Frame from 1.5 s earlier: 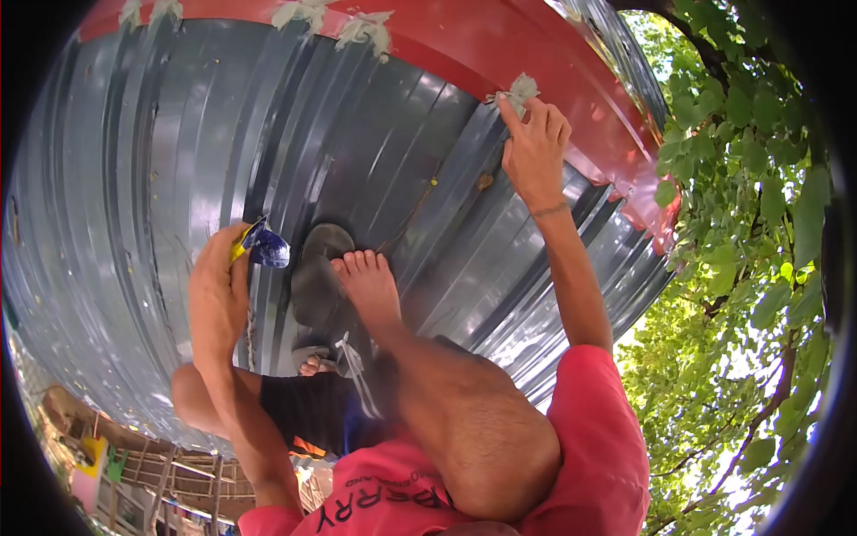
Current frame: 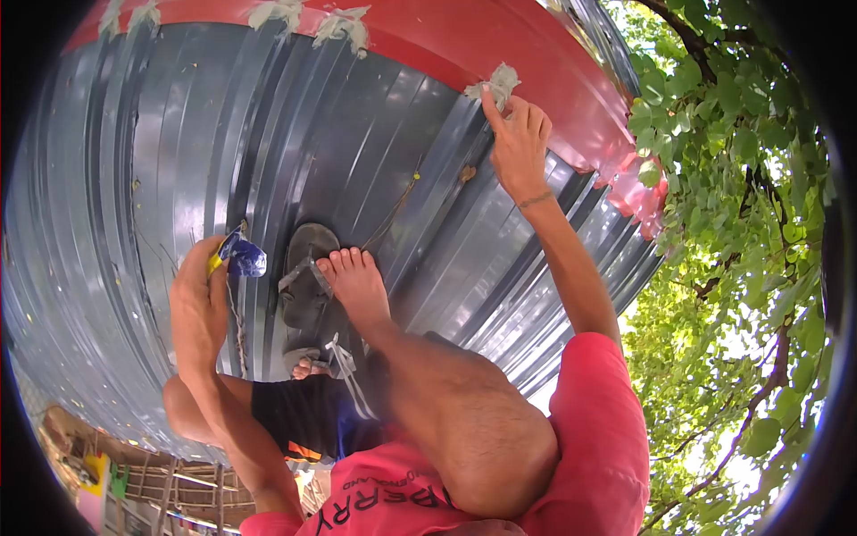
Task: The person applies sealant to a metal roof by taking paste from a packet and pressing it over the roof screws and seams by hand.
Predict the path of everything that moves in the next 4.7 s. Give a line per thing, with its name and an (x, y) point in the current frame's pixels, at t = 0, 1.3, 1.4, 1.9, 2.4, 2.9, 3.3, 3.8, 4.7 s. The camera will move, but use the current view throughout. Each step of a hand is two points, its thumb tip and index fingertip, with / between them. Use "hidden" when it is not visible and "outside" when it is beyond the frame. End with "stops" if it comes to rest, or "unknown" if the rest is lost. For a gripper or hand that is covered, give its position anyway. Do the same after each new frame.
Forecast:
blue and yellow sealant packet: hidden (234, 259) (234, 258) (234, 260) (234, 257) (234, 259) (231, 263) (232, 261) (229, 280)
right hand: (503, 128)/(486, 90) (504, 127)/(480, 90) (505, 129)/(484, 91) (490, 131)/(464, 97) (491, 133)/(463, 101) (492, 133)/(461, 100) (503, 129)/(479, 97) (485, 134)/(463, 98) (525, 123)/(500, 88)

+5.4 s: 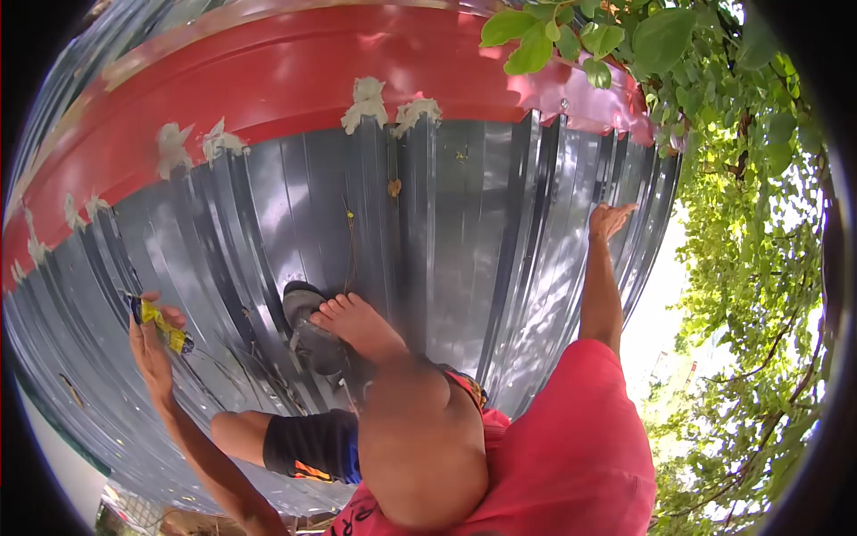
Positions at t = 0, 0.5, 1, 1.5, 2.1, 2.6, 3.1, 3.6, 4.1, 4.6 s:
blue and yellow sealant packet: (158, 323) (123, 185) (179, 211) (304, 240) (271, 309) (266, 413) (352, 260) (382, 257) stops
left hand: (146, 312)/(154, 294) (118, 169)/(132, 165) (176, 194)/(182, 199) (293, 250)/(294, 260) (258, 307)/(271, 302) (263, 415)/(263, 396) (361, 275)/(344, 278) (391, 253)/(374, 250) (394, 263)/(384, 252) (390, 263)/(383, 255)
right hand: (607, 200)/(639, 201) (576, 191)/(599, 211) (572, 195)/(585, 200) (555, 202)/(574, 194) (555, 200)/(567, 185) (550, 183)/(562, 178) (580, 204)/(586, 182) (581, 217)/(577, 199) (574, 216)/(577, 188) (568, 215)/(577, 188)

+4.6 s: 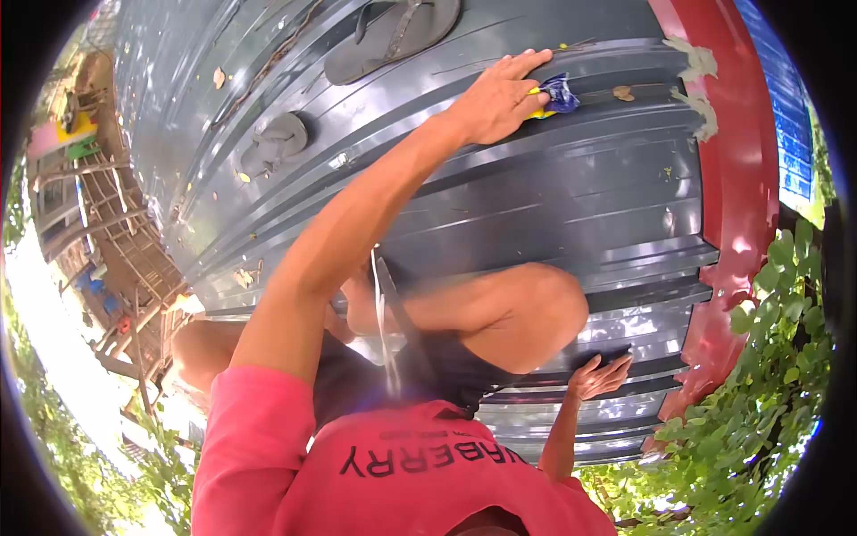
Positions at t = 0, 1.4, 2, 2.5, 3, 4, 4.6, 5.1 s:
blue and yellow sealant packet: (552, 98) (553, 122) (618, 178) (616, 205) (614, 206) (573, 152) stops
left hand: (546, 100)/(539, 100) (539, 119)/(523, 120) (626, 170)/(599, 167) (620, 194)/(607, 187) (611, 185)/(609, 173) (576, 153)/(558, 149) stops
right hand: (599, 355)/(630, 355) (663, 248)/(696, 232) (660, 240)/(658, 204) (653, 240)/(646, 204) (655, 240)/(638, 209) (713, 315)/(728, 300) (705, 319)/(722, 304) (709, 314)/(730, 302)

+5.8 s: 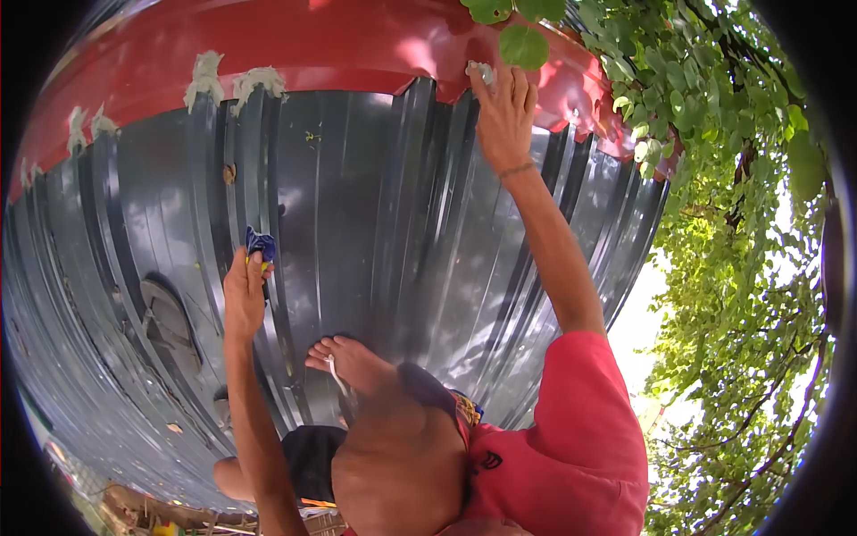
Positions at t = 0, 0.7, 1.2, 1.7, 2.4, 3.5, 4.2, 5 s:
blue and yellow sealant packet: (260, 251) (258, 248) (257, 249) (257, 249) (257, 250) (428, 176) (435, 155) (407, 203)
left hand: (255, 251)/(261, 260) (254, 252)/(261, 259) (254, 252)/(261, 259) (255, 252)/(261, 259) (254, 252)/(261, 260) (421, 175)/(412, 170) (428, 159)/(414, 166) (392, 222)/(388, 196)
right hand: (488, 100)/(474, 67) (497, 117)/(484, 75) (494, 114)/(476, 78) (496, 104)/(483, 70) (501, 121)/(487, 83) (505, 109)/(493, 74) (541, 144)/(550, 106) (444, 176)/(489, 131)

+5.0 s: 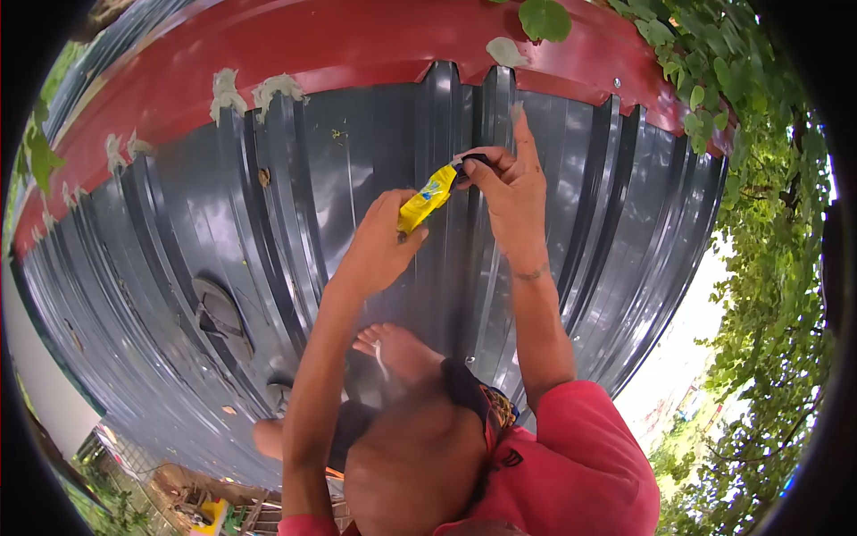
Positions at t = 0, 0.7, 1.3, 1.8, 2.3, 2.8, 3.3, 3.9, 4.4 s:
blue and yellow sealant packet: (433, 194) (412, 223) (368, 237) (350, 247) (354, 248) (364, 246) (383, 218) (376, 212) (368, 212)
left hand: (419, 214)/(414, 187) (411, 271)/(418, 262) (362, 259)/(377, 261) (351, 261)/(355, 263) (339, 262)/(340, 259) (350, 258)/(348, 251) (359, 235)/(357, 220) (361, 223)/(356, 215) (352, 225)/(347, 200)
right hand: (466, 163)/(514, 110) (430, 182)/(465, 110) (387, 215)/(411, 138) (366, 235)/(374, 163) (363, 238)/(343, 222) (375, 237)/(357, 230) (422, 218)/(400, 205) (478, 104)/(460, 71) (481, 112)/(456, 73)

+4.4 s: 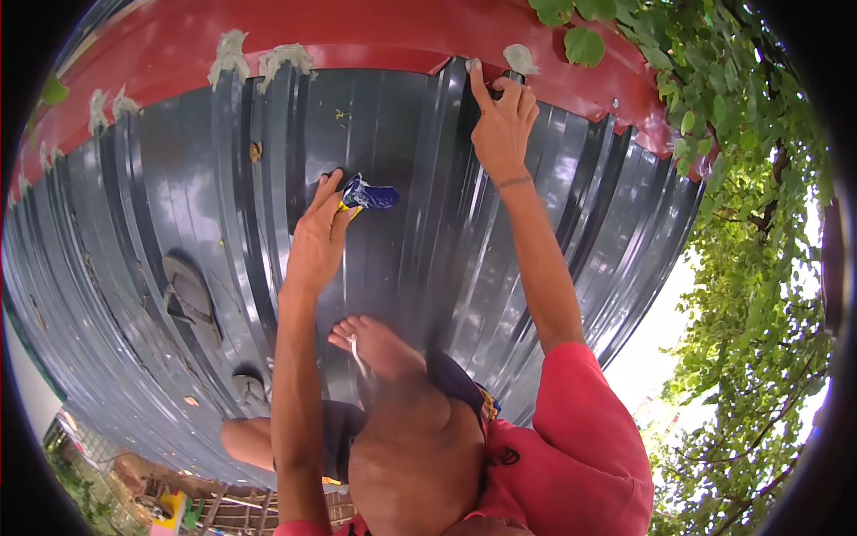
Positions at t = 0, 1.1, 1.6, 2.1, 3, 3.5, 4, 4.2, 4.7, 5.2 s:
left hand: (347, 209)/(343, 182) (345, 209)/(340, 179) (343, 209)/(341, 186) (342, 210)/(342, 188) (344, 210)/(342, 199) (339, 209)/(339, 184) (339, 209)/(339, 198) (340, 210)/(339, 197) (345, 212)/(340, 209) (345, 214)/(341, 209)
right hand: (489, 110)/(473, 68) (483, 106)/(469, 64) (485, 118)/(474, 75) (486, 122)/(476, 85) (451, 112)/(472, 74) (444, 106)/(476, 70) (441, 106)/(473, 67) (442, 105)/(467, 63) (469, 132)/(459, 84) (491, 107)/(475, 65)

